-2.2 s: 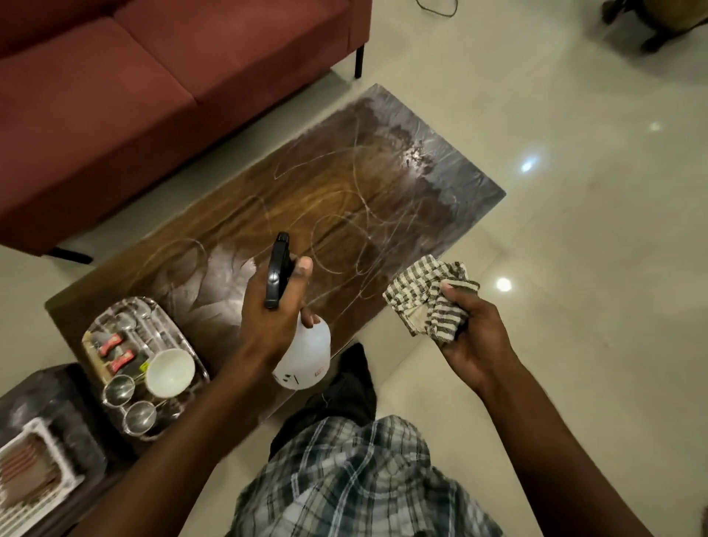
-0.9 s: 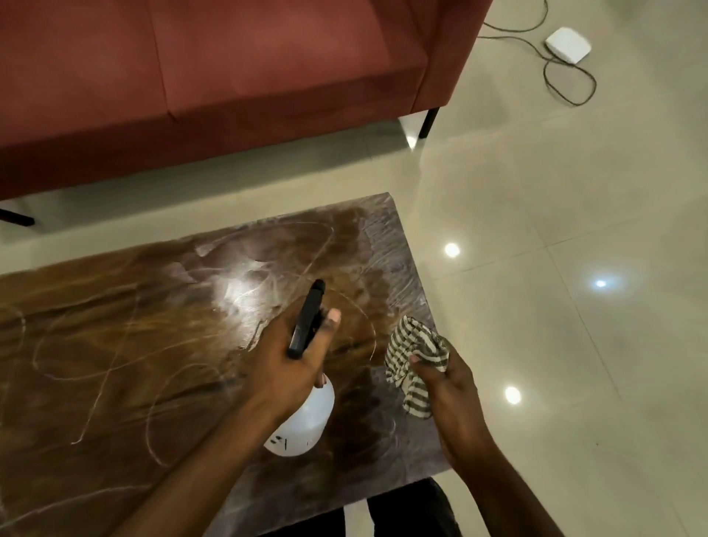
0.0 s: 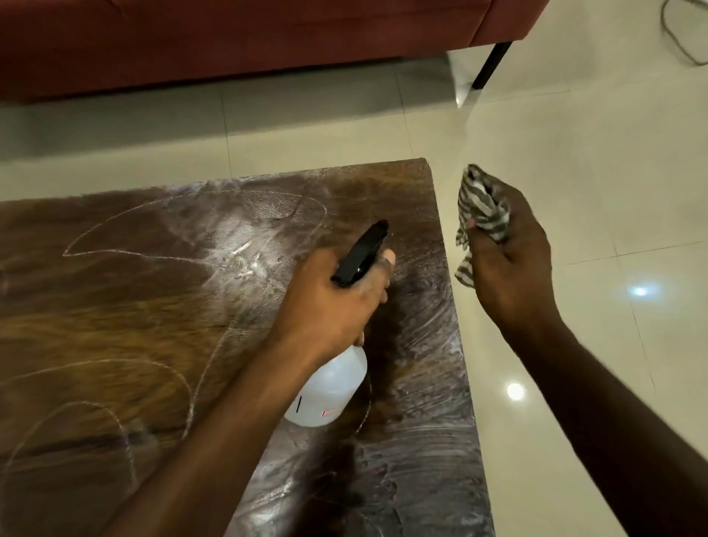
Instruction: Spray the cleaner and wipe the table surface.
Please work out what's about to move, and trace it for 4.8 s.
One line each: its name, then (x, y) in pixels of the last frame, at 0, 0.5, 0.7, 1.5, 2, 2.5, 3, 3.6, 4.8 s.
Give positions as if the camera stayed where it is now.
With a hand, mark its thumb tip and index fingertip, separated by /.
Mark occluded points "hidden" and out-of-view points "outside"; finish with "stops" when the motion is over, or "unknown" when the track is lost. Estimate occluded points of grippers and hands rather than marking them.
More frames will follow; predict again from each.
white spray bottle with black nozzle: (356, 262) (301, 310) (297, 317) (351, 390) (360, 428) (361, 446) (380, 509) outside outside
checkered cleaning cloth: (481, 218) (385, 222) (398, 171) (425, 232) (412, 237) (422, 264) (420, 346) (400, 427) outside
left hand: (385, 252)/(377, 290) (340, 289)/(336, 331) (338, 300)/(334, 337) (388, 379)/(365, 410) (396, 412)/(368, 449) (395, 428)/(375, 469) (422, 507)/(386, 518) outside outside
right hand: (473, 222)/(469, 178) (382, 269)/(361, 216) (363, 191)/(374, 150) (408, 247)/(395, 214) (393, 293)/(377, 241) (407, 303)/(392, 251) (438, 415)/(396, 370) (422, 477)/(385, 432) outside

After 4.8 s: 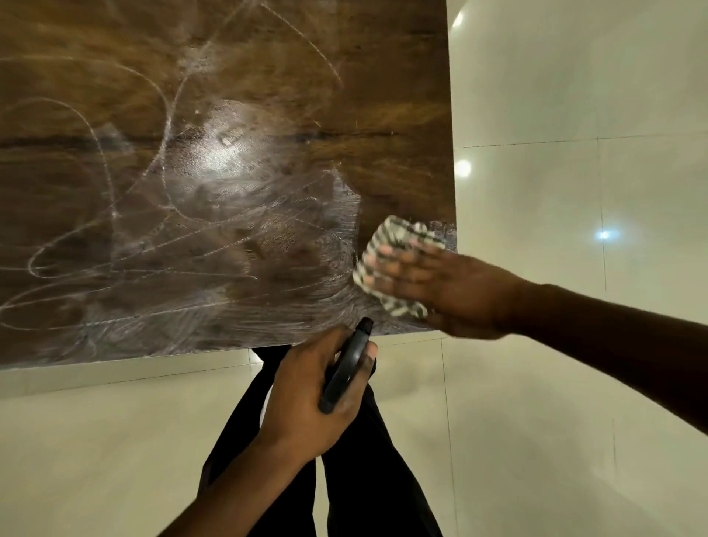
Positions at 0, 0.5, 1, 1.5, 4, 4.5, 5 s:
white spray bottle with black nozzle: (344, 373) (365, 399) (354, 417) (260, 405) (127, 196) (161, 135) (169, 116)
checkered cleaning cloth: (398, 264) (412, 258) (442, 310) (339, 328) (293, 183) (270, 121) (389, 57)
left hand: (372, 346)/(364, 371) (396, 371)/(368, 400) (378, 391)/(361, 423) (289, 367)/(282, 399) (185, 140)/(166, 211) (215, 101)/(228, 133) (211, 79)/(211, 123)
right hand: (415, 310)/(376, 275) (429, 300)/(391, 259) (448, 339)/(419, 296) (360, 360)/(315, 324) (308, 221)/(275, 161) (257, 189)/(235, 126) (350, 81)/(376, 35)

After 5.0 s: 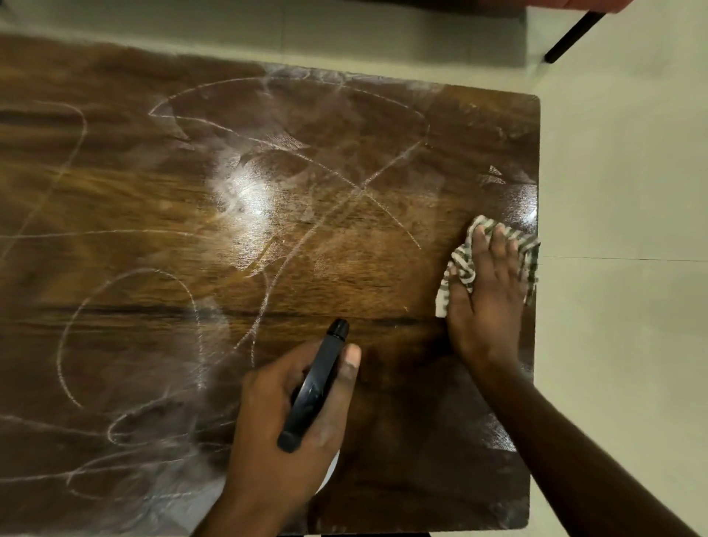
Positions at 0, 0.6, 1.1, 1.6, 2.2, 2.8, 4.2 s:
white spray bottle with black nozzle: (311, 395) (295, 355) (285, 336) (291, 288) (293, 263) (262, 268) (128, 242)
checkered cleaning cloth: (487, 260) (491, 215) (409, 220) (363, 205) (368, 131) (339, 124) (366, 109)
left hand: (356, 362)/(345, 395) (347, 312)/(336, 350) (337, 301)/(319, 338) (343, 250)/(305, 306) (344, 232)/(327, 268) (318, 233)/(296, 276) (182, 205)/(159, 272)
right hand: (446, 277)/(473, 232) (456, 227)/(481, 184) (400, 258)/(380, 209) (367, 251)/(344, 195) (354, 180)/(339, 126) (334, 169)/(317, 112) (344, 135)/(360, 85)

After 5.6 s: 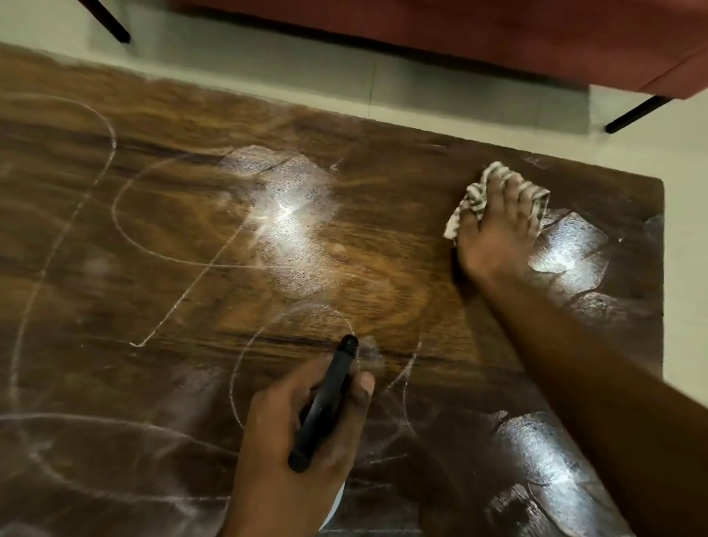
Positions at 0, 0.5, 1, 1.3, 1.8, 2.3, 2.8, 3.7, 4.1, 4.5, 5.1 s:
white spray bottle with black nozzle: hidden (365, 509) outside outside outside outside outside outside outside outside outside
checkered cleaning cloth: hidden (519, 323) (497, 367) (414, 419) (517, 513) outside outside (438, 489) (248, 489) (388, 402) (445, 364)

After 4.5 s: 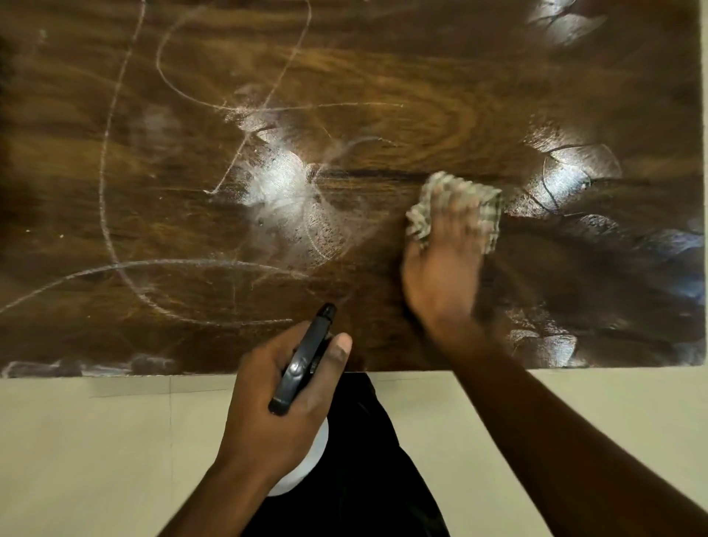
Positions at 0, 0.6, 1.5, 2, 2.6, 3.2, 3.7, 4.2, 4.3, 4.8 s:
white spray bottle with black nozzle: (299, 369) (312, 312) (319, 214) (291, 109) (292, 55) (272, 35) (258, 33) (218, 28) (209, 33) (188, 46)
checkered cleaning cloth: (454, 210) (502, 170) (402, 102) (485, 66) (363, 73) (323, 12) outside outside outside outside
left hand: (350, 334)/(327, 375) (362, 279)/(351, 308) (364, 176)/(356, 219) (338, 78)/(320, 138) (342, 37)/(333, 81) (321, 13)/(314, 53) outside/(292, 59) (264, 4)/(264, 49) (254, 8)/(247, 60) (232, 11)/(227, 69)
right hand: (414, 238)/(445, 188) (464, 192)/(487, 149) (365, 160)/(363, 102) (466, 106)/(464, 55) (370, 121)/(343, 76) (312, 64)/(294, 23) outside outside outside outside

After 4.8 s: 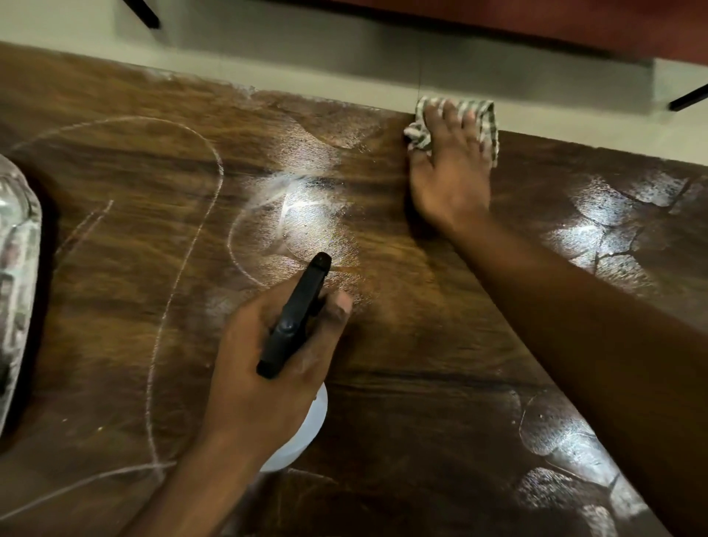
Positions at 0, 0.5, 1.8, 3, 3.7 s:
white spray bottle with black nozzle: (290, 324) (273, 346) outside outside outside
checkered cleaning cloth: (452, 130) (374, 187) (317, 480) outside outside
left hand: (347, 298)/(325, 335) (326, 321)/(313, 357) outside outside outside
right hand: (412, 150)/(432, 99) (380, 231)/(360, 177) (349, 531)/(293, 505) outside outside

